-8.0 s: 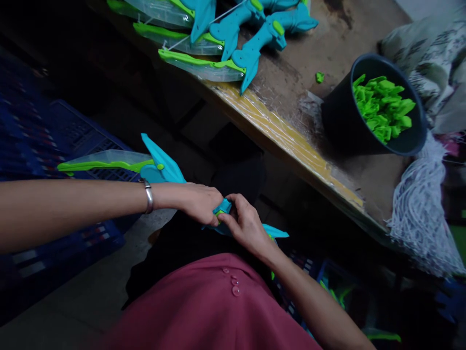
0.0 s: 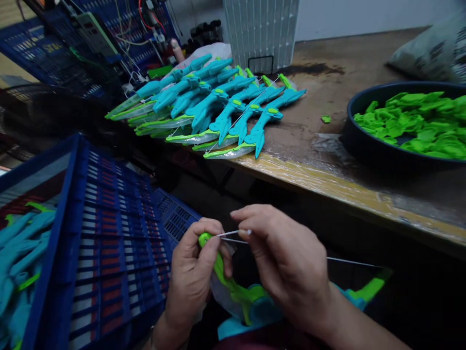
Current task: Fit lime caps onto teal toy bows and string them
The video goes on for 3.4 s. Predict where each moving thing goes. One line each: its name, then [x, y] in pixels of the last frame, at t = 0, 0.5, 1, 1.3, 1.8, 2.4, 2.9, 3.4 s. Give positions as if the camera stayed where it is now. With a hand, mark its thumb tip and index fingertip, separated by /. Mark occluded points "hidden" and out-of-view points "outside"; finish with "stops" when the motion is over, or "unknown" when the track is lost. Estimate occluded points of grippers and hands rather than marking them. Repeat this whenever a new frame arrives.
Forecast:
teal toy bow with lime limbs: [280, 313] [280, 304] [282, 304] [285, 307] [289, 304] [293, 299] [299, 303] [312, 317]
white bowstring: [331, 259] [305, 257] [311, 265] [295, 253] [294, 257] [296, 258] [302, 257] [317, 269]
left hand: [216, 235]/[220, 236] [212, 241]/[223, 245] [215, 248]/[222, 250] [213, 239]/[215, 253] [216, 237]/[219, 251] [217, 236]/[221, 251] [217, 230]/[222, 251] [224, 231]/[229, 249]
right hand: [250, 236]/[241, 243] [221, 238]/[228, 249] [218, 244]/[225, 256] [220, 249]/[221, 262] [226, 249]/[215, 255] [227, 245]/[220, 250] [235, 248]/[229, 253] [234, 246]/[230, 255]

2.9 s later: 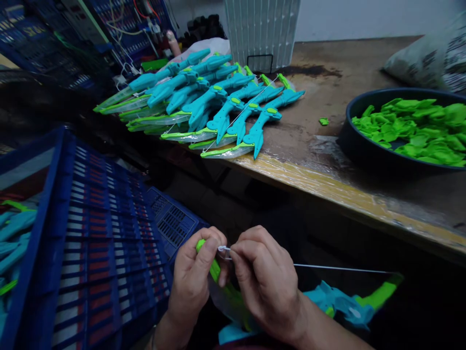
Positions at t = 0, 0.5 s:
teal toy bow with lime limbs: [302, 313] [316, 327]
white bowstring: [306, 265] [320, 277]

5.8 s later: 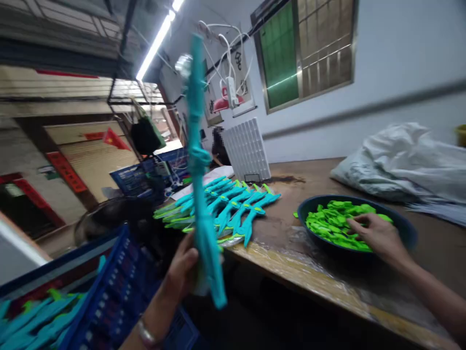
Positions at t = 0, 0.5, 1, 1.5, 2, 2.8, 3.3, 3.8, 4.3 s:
teal toy bow with lime limbs: [198, 165] [327, 262] [316, 312] [314, 322] [295, 315] [284, 324] [268, 305] [256, 290] [246, 278]
lime plastic cap: hidden [385, 305] [344, 340] [324, 333] [305, 329] [292, 338] hidden hidden hidden
left hand: [215, 247]/[230, 227] [316, 316]/[323, 297] [319, 326]/[319, 324] [319, 336]/outside [303, 329]/outside [290, 339]/outside unknown
right hand: [345, 217]/[351, 223] [374, 299]/[388, 308] outside/[347, 345] outside/[317, 324] [311, 347]/[307, 333] [285, 338]/[290, 316] [325, 242]/[325, 241] [321, 226]/[323, 225] [319, 224]/[326, 226]

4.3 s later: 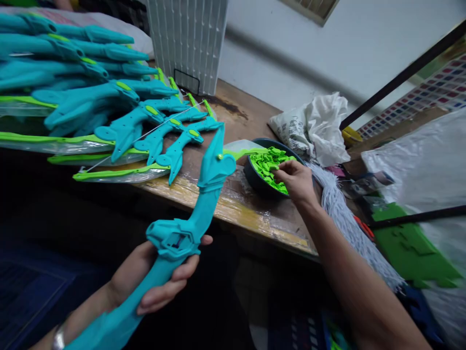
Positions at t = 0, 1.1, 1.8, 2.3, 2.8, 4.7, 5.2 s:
teal toy bow with lime limbs: [173, 241] [233, 311] outside outside outside hidden [207, 312]
lime plastic cap: hidden [257, 320] outside outside outside hidden hidden
left hand: [182, 236]/[210, 236] [235, 287]/[226, 341] outside outside outside unknown
right hand: [271, 169]/[276, 172] [268, 323]/[258, 320] outside outside outside outside/[231, 337] [332, 246]/[336, 253]

